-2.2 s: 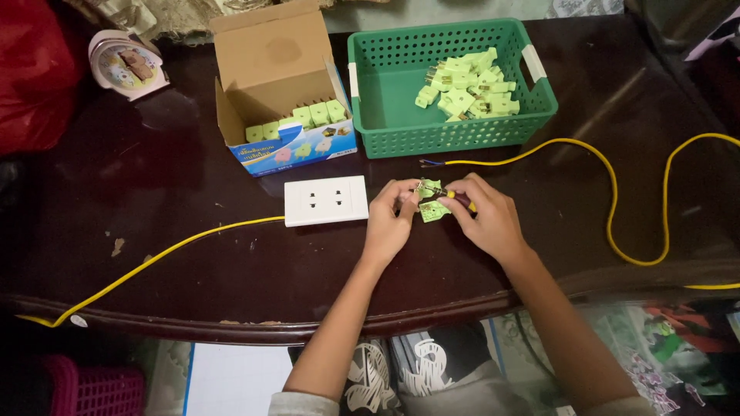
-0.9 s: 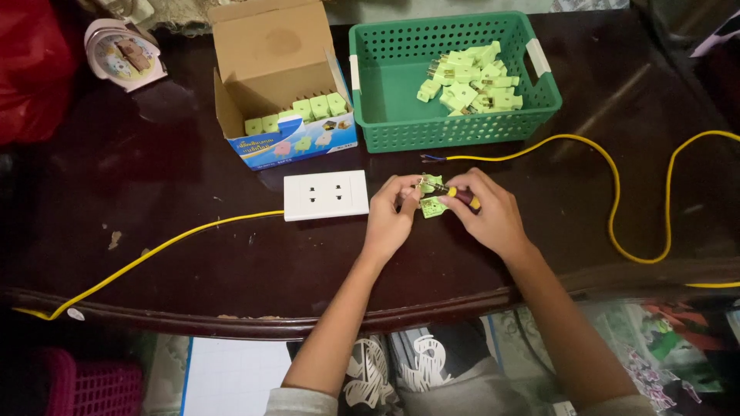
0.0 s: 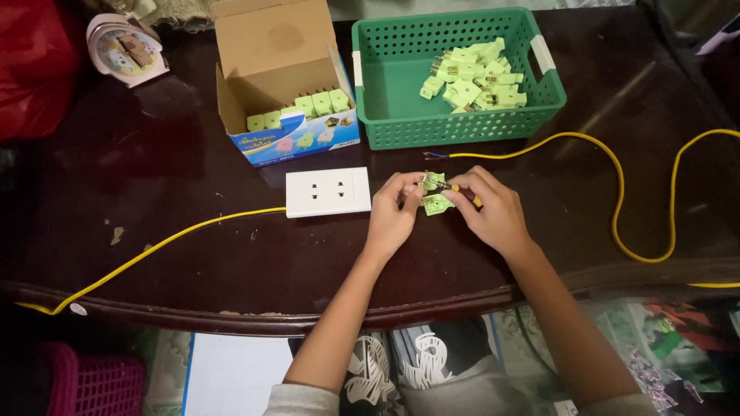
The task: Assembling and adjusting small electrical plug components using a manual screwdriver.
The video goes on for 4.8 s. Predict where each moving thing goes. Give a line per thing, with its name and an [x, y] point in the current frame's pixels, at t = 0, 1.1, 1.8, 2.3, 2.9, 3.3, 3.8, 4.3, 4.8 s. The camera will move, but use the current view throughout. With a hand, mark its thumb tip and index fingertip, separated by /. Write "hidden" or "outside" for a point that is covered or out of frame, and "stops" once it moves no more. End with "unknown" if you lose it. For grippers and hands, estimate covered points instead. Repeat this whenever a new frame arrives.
yellow and maroon screwdriver: [464, 193] [462, 193] [464, 193] [469, 184] [471, 182] [480, 176] [496, 178] stops
light green plug cover: [434, 180] [434, 180] [434, 180] [434, 180] [434, 180] [434, 180] [426, 182] [432, 196] [428, 201]
left hand: [419, 191]/[426, 178] [420, 190]/[429, 176] [423, 187]/[428, 177] [430, 207]/[432, 200] [414, 211]/[424, 213] [404, 215]/[418, 207] [429, 214]/[416, 200] [426, 213]/[415, 201] [432, 224]/[411, 190]
right hand: [446, 191]/[453, 185] [450, 191]/[450, 189] [445, 194]/[453, 184] [452, 185]/[464, 177] [455, 182]/[467, 176] [464, 175]/[477, 169] [427, 187]/[427, 176] [429, 208]/[434, 195] [429, 211]/[429, 204]

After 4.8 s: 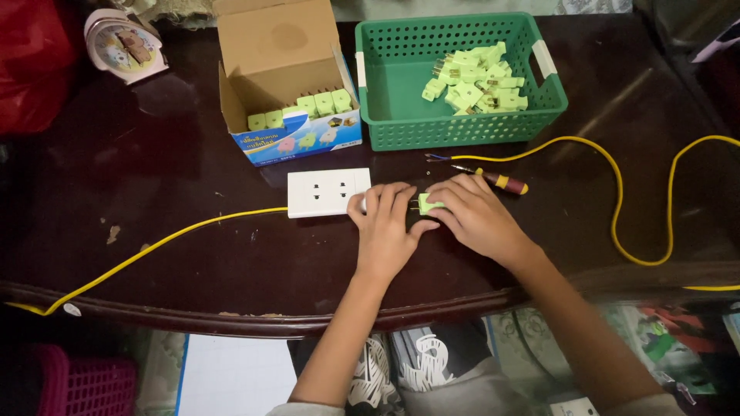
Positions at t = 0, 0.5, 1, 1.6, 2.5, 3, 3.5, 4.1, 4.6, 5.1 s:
yellow and maroon screwdriver: [497, 180] [497, 180] [497, 180] [497, 180] [497, 180] [497, 180] [497, 180] [497, 180] [495, 177] [464, 187]
light green plug body with prongs: [431, 206] [432, 207] [470, 193] [435, 180] [433, 172] [419, 167] [420, 167] [427, 171] [416, 168] [411, 165]
light green plug cover: [431, 202] [433, 205] [472, 192] [438, 179] [435, 171] [421, 167] [423, 166] [428, 171] [417, 168] [412, 165]
left hand: [434, 225]/[414, 191] [435, 231]/[417, 190] [429, 179]/[422, 172] [430, 176]/[426, 179] [441, 190]/[430, 168] [420, 168]/[421, 166] [420, 168]/[422, 166] [422, 170]/[428, 170] [412, 169]/[419, 168] [407, 171]/[411, 167]
right hand: [431, 212]/[431, 205] [431, 217]/[438, 216] [474, 202]/[478, 193] [447, 174]/[440, 173] [447, 182]/[438, 177] [457, 189]/[465, 184] [451, 184]/[458, 187] [429, 173]/[436, 174] [477, 174]/[485, 164] [458, 188]/[457, 182]

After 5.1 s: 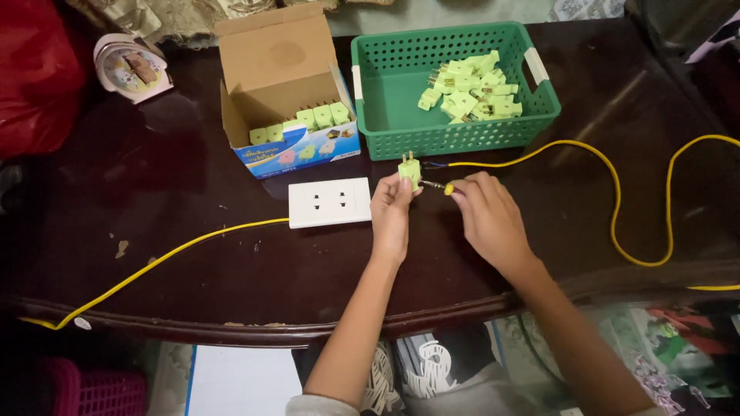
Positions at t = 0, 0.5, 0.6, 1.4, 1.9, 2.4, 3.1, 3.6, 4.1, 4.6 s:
right hand: [455, 194]/[454, 188] [447, 194]/[446, 190] [447, 194]/[445, 190] [441, 195]/[443, 190] [440, 196]/[444, 190] [438, 197]/[446, 189] [439, 196]/[447, 189] [435, 207]/[449, 190] [437, 198]/[441, 186] [436, 199]/[445, 192]

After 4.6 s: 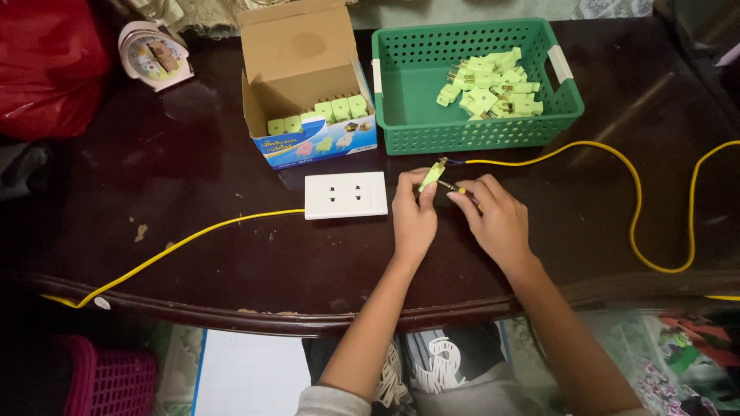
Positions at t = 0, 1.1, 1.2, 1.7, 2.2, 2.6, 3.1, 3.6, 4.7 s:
left hand: [430, 183]/[429, 179] [432, 183]/[431, 179] [432, 182]/[431, 179] [427, 182]/[428, 179] [430, 182]/[430, 179] [434, 183]/[434, 181] [434, 182]/[434, 179] [436, 182]/[437, 180] [296, 109]/[290, 109]
right hand: [452, 195]/[460, 188] [450, 203]/[466, 191] [449, 202]/[465, 193] [444, 206]/[462, 187] [454, 196]/[462, 199] [460, 190]/[471, 216] [450, 198]/[460, 195] [456, 189]/[467, 208] [457, 192]/[460, 201]

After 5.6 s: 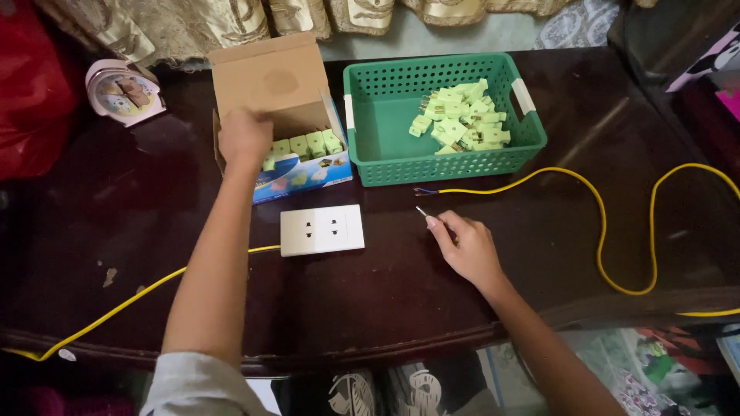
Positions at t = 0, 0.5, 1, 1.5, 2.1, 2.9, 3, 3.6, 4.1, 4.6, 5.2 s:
yellow and maroon screwdriver: [443, 226] [445, 221] [442, 219] [453, 209] [467, 207] [476, 201] [479, 195] [443, 199] [435, 200] [428, 199] [434, 200]
light green two-pin plug: [420, 125] [424, 120] [420, 136] [416, 159] [429, 219] [424, 226] stops
left hand: [262, 119]/[259, 129] [420, 128]/[425, 114] [416, 134]/[408, 129] [408, 144]/[414, 135] [433, 229]/[425, 204] [431, 239]/[418, 217] [430, 239]/[417, 217] [429, 239]/[417, 222] stops
right hand: [432, 221]/[436, 230] [437, 231]/[444, 208] [436, 226]/[440, 206] [446, 210]/[453, 196] [459, 207]/[466, 195] [471, 199]/[490, 191] [481, 193]/[495, 182] [450, 185]/[451, 165] [439, 189]/[434, 164] [439, 178]/[420, 167] [443, 180]/[440, 180]

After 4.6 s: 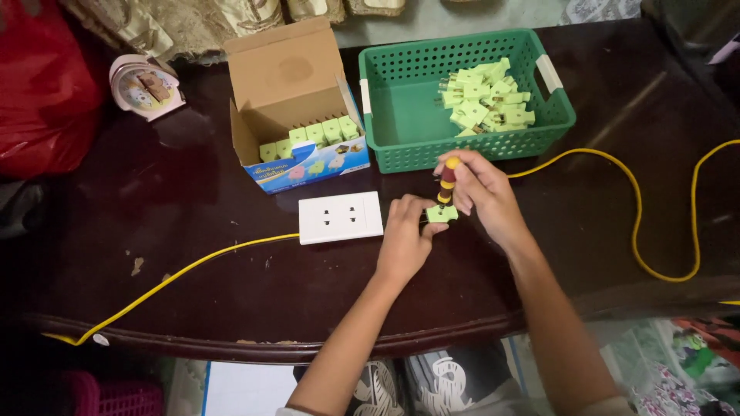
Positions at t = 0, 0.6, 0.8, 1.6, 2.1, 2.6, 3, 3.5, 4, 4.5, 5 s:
yellow and maroon screwdriver: [447, 183] [454, 184] [456, 180] [457, 181] [458, 176] stops
right hand: [459, 161]/[439, 150] [464, 162]/[460, 163] [471, 159]/[452, 159] [466, 166]/[458, 164] [474, 162]/[457, 148] [469, 164]/[455, 158] [477, 162]/[459, 149] [466, 166]/[460, 163] [464, 168]/[459, 156] [467, 163]/[456, 149] [467, 164]/[454, 145]

